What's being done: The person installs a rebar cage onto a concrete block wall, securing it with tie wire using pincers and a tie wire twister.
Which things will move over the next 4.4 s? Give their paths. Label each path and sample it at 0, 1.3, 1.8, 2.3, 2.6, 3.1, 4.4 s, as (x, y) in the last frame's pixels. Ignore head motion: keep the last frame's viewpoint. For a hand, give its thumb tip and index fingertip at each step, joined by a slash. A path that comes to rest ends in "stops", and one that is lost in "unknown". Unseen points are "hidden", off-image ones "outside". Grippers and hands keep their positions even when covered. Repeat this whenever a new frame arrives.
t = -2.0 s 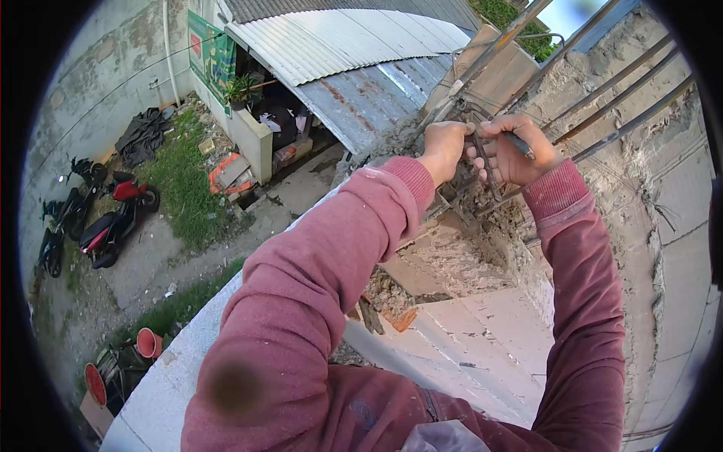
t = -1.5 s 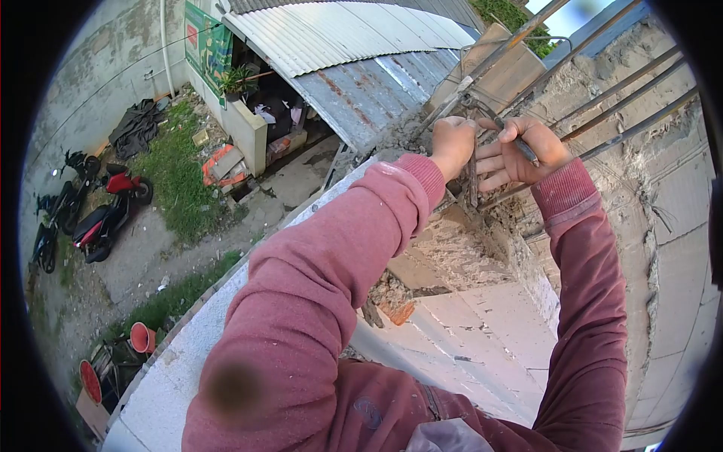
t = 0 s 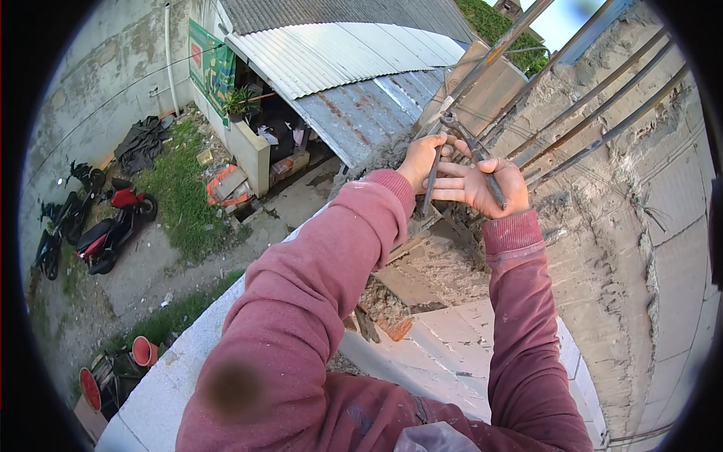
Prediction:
long steel pincers: (459, 162) (459, 160) (459, 150) (471, 153) (463, 163) (444, 167) (471, 194)
left hand: (443, 136)/(461, 149) (448, 128)/(474, 139) (450, 122)/(473, 125) (459, 120)/(471, 130) (470, 131)/(472, 137) (439, 140)/(425, 167) (383, 170)/(373, 171)
right hand: (484, 164)/(447, 143) (483, 149)/(474, 161) (483, 123)/(468, 132) (471, 134)/(464, 126) (459, 161)/(452, 169) (448, 163)/(436, 164) (468, 190)/(474, 206)

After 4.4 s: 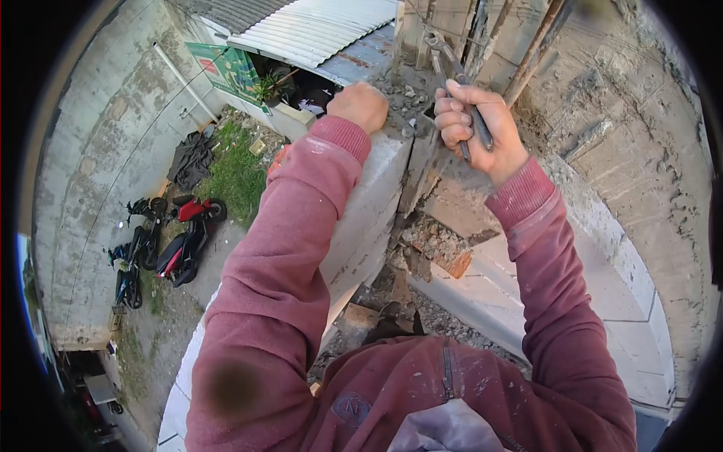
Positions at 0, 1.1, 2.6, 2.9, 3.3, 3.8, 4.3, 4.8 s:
long steel pincers: (455, 87) (446, 161) (506, 333) (489, 326) (506, 175) (439, 70) (439, 61) (440, 50)
left hand: (372, 97)/(366, 102) (379, 101)/(373, 104) (428, 30)/(415, 16) (427, 26)/(416, 18) (414, 27)/(415, 19) (413, 28)/(417, 20) (416, 31)/(417, 21) (423, 34)/(415, 21)
right hand: (450, 84)/(464, 100) (461, 237)/(459, 229) (495, 360)/(492, 353) (482, 352)/(480, 344) (514, 215)/(502, 177) (435, 52)/(428, 62) (438, 37)/(432, 52) (432, 21)/(425, 41)

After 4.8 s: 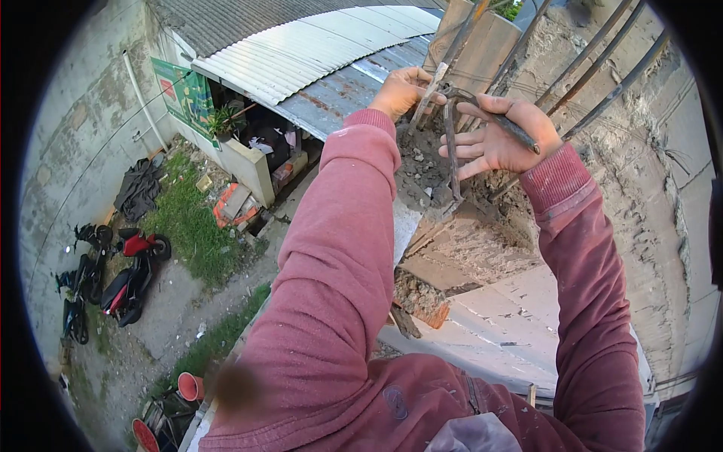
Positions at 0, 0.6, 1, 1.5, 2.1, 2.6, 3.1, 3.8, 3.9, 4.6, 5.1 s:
long steel pincers: (474, 127) (467, 134) (461, 132) (443, 137) (515, 370) (471, 391) (473, 391) (546, 312) (558, 273) (539, 232) (540, 231)
bent steel rebar stirrup: (511, 4) (511, 4) (511, 4) (511, 4) (511, 4) (529, 9) (529, 32) (492, 35) (499, 33) (541, 41) hidden
left hand: (445, 100)/(436, 84) (427, 85)/(429, 80) (425, 88)/(425, 80) (396, 241)/(357, 178) (411, 239)/(367, 180) (529, 28)/outside (545, 52)/(524, 21) outside/(468, 11) outside (540, 2)/outside (531, 12)/outside
right hand: (478, 98)/(456, 112) (460, 135)/(459, 150) (469, 134)/(462, 145) (452, 154)/(461, 163) (526, 396)/(521, 387) (480, 412)/(480, 404) (472, 410)/(473, 402) (554, 344)/(575, 317) (573, 305)/(591, 278) (569, 247)/(573, 243) (573, 248)/(574, 245)

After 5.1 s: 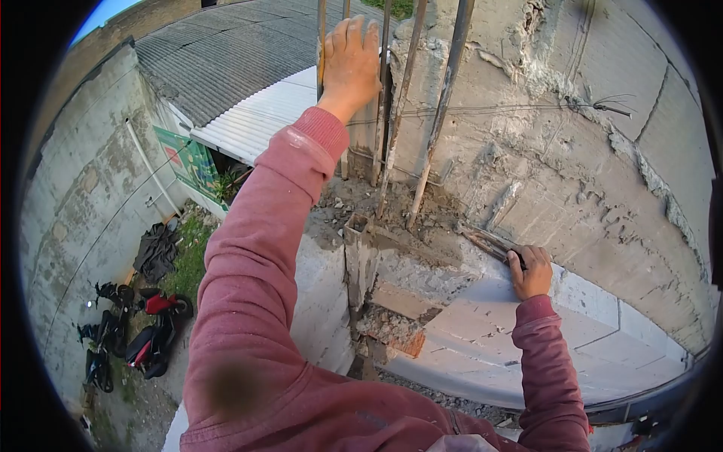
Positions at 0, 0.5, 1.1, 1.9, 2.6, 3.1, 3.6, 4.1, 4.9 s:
long steel pincers: (491, 244) (490, 243) (505, 254) stops
bent steel rebar stirrup: hidden hidden (364, 43) (366, 35) (337, 64) (333, 80) (292, 100) (298, 84) (282, 102)
left hand: (367, 47)/(376, 21) (357, 35)/(365, 2) (332, 87)/(323, 85) (328, 80)/(323, 93) (327, 76)/(326, 97) (320, 86)/(331, 104) (268, 127)/(290, 132) (276, 96)/(286, 115) (244, 81)/(237, 110)
right hand: (513, 253)/(517, 250) (515, 254)/(518, 252) (447, 167)/(450, 155) outside outside outside outside outside outside

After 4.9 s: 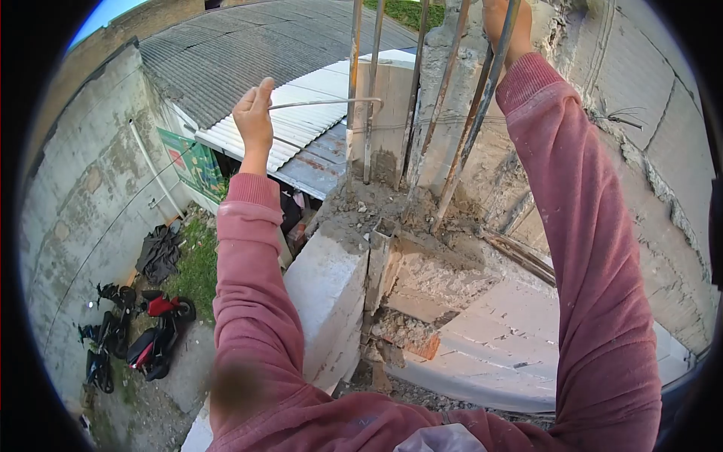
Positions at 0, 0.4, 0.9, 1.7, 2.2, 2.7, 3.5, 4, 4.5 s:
bent steel rebar stirrup: (311, 103) (226, 100) (531, 294) (631, 395) (629, 386) hidden hidden outside outside
left hand: (273, 79)/(263, 109) (187, 89)/(177, 123) (588, 233)/(589, 230) (622, 368)/(603, 384) (576, 384)/(560, 394) (602, 433)/(586, 441) (637, 439)/(619, 449) unknown
right hand: outside/(487, 0) outside (503, 327)/(501, 311) (592, 451)/outside (599, 451)/outside unknown

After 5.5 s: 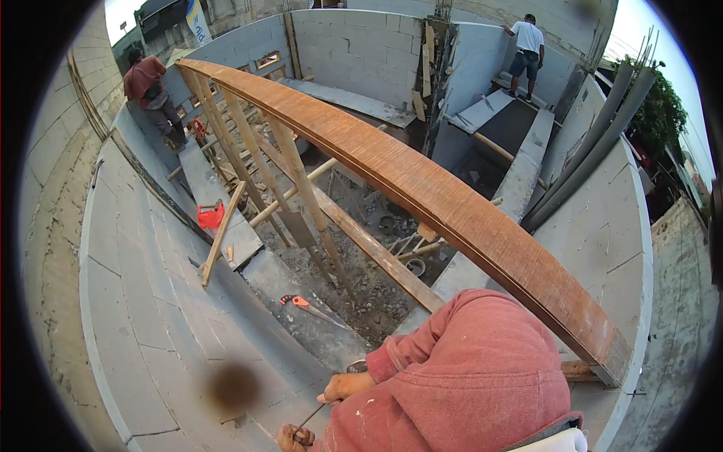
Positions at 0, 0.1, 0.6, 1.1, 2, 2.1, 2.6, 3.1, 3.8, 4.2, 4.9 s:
bent steel rebar stirrup: (312, 416) (314, 415) (314, 412) (280, 322) (355, 320) (342, 317) (351, 311) (358, 307) (351, 305) (345, 304) hidden
left hand: (275, 425)/(292, 436) (278, 425)/(296, 436) (283, 424)/(297, 431) (264, 414)/(279, 409) (285, 398)/(295, 397) (287, 399)/(296, 398) (314, 440)/(319, 440) outside (270, 438)/(271, 438) outside unknown
right hand: (319, 400)/(342, 398) (321, 401)/(344, 398) (316, 402)/(337, 402) (309, 325)/(312, 336) (369, 334)/(377, 332) (357, 337)/(364, 334) (430, 355)/(429, 352) (368, 305)/(371, 304) (383, 340)/(387, 337) (350, 313)/(351, 309) (367, 336)/(371, 334)

